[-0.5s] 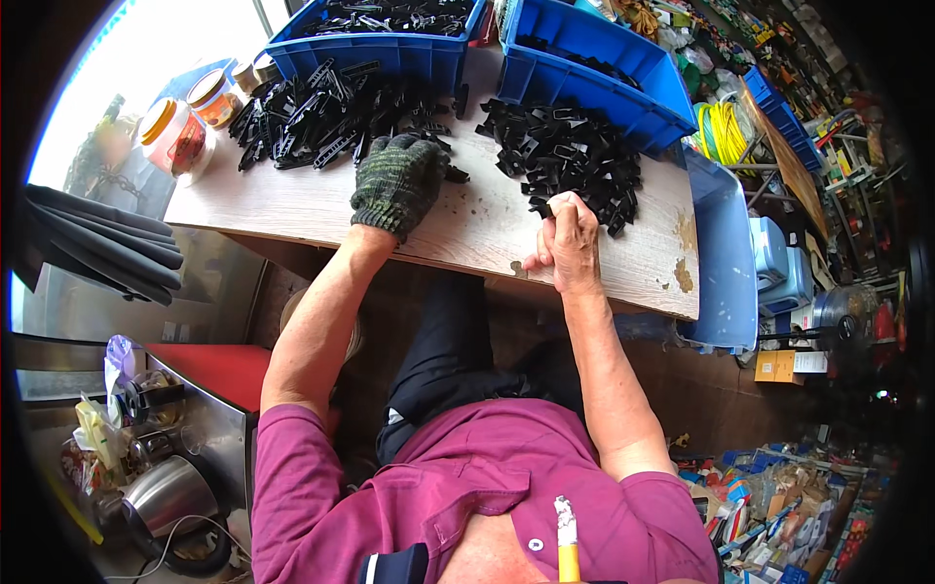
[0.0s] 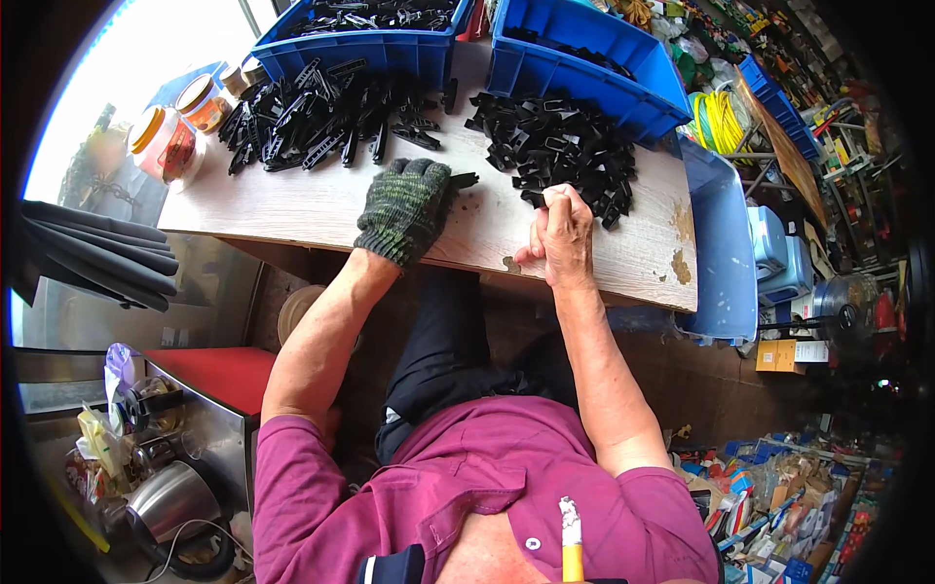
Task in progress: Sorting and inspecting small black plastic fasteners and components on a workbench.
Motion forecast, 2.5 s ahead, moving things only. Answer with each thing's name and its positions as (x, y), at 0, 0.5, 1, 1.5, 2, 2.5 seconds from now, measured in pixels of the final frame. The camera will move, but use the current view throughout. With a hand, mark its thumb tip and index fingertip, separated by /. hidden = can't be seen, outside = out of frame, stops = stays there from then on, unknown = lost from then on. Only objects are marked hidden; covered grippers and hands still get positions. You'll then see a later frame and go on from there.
long black plastic clip: (460, 181) (528, 214) (537, 213) (529, 217) (533, 212) (552, 204)
left hand: (453, 193)/(444, 185) (513, 207)/(517, 204) (520, 220)/(524, 193) (505, 200)/(507, 191) (506, 192)/(508, 183) (514, 195)/(517, 183)
right hand: (550, 188)/(537, 204) (560, 189)/(550, 208) (555, 194)/(547, 214) (555, 192)/(546, 213) (553, 195)/(546, 212) (589, 193)/(581, 216)

